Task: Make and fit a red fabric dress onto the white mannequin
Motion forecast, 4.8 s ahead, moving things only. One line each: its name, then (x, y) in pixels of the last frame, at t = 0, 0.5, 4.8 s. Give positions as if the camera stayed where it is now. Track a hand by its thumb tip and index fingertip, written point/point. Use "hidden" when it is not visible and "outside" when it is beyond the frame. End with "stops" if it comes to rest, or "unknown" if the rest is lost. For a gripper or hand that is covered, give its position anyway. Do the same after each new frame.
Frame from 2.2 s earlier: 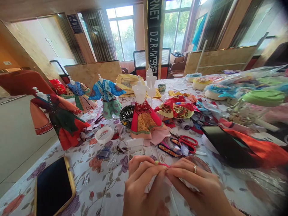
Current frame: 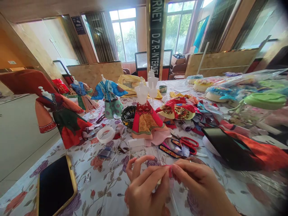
white mannequin in red and gold skirt: (145, 113) (145, 113) (160, 157)
left hand: (162, 171)/(172, 172) (160, 170)/(169, 171) (151, 118)/(159, 125)

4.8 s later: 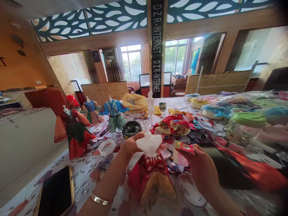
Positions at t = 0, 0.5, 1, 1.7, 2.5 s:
white mannequin in red and gold skirt: (152, 167) (151, 167) (152, 164) (151, 161) (151, 161)
small pink fabric piece with yellow trim: hidden (182, 158) (174, 129) (158, 122) (164, 123)
left hand: (145, 132)/(153, 138) (143, 146)/(152, 136) (155, 140)/(160, 132) (153, 121)/(152, 122) (159, 119)/(156, 121)

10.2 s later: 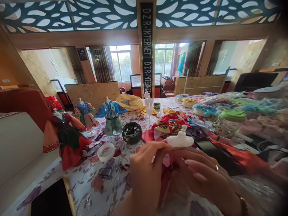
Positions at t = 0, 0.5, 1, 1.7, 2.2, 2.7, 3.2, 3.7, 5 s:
white mannequin in red and gold skirt: (174, 168) (173, 166) (173, 165) (171, 166) (170, 166) (170, 166) (168, 166) (168, 166) (168, 168)
small pink fabric piece with yellow trim: (167, 157) (165, 156) (160, 151) (160, 149) (160, 149) (161, 147) (160, 148) (160, 148) (157, 148)
left hand: (164, 147)/(171, 149) (165, 149)/(175, 146) (173, 150)/(174, 145) (168, 151)/(172, 145) (169, 150)/(172, 147) (173, 149)/(172, 149) (167, 151)/(171, 151) (170, 151)/(171, 150) (158, 143)/(161, 141)
right hand: (182, 163)/(172, 158) (182, 150)/(181, 149) (187, 151)/(181, 148) (184, 153)/(183, 148) (183, 151)/(174, 149) (182, 147)/(184, 133) (177, 149)/(175, 142) (178, 151)/(171, 150) (167, 141)/(164, 140)

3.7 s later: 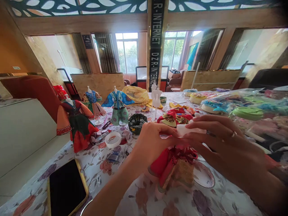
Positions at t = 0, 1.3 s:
left hand: (182, 141)/(183, 139) (169, 133)/(171, 130)
right hand: (191, 140)/(185, 139) (180, 130)/(177, 128)

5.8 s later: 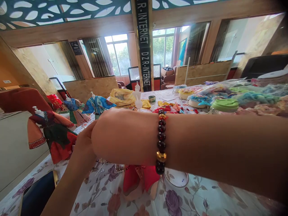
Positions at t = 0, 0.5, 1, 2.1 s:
small pink fabric piece with yellow trim: hidden hidden (121, 141) (128, 138)

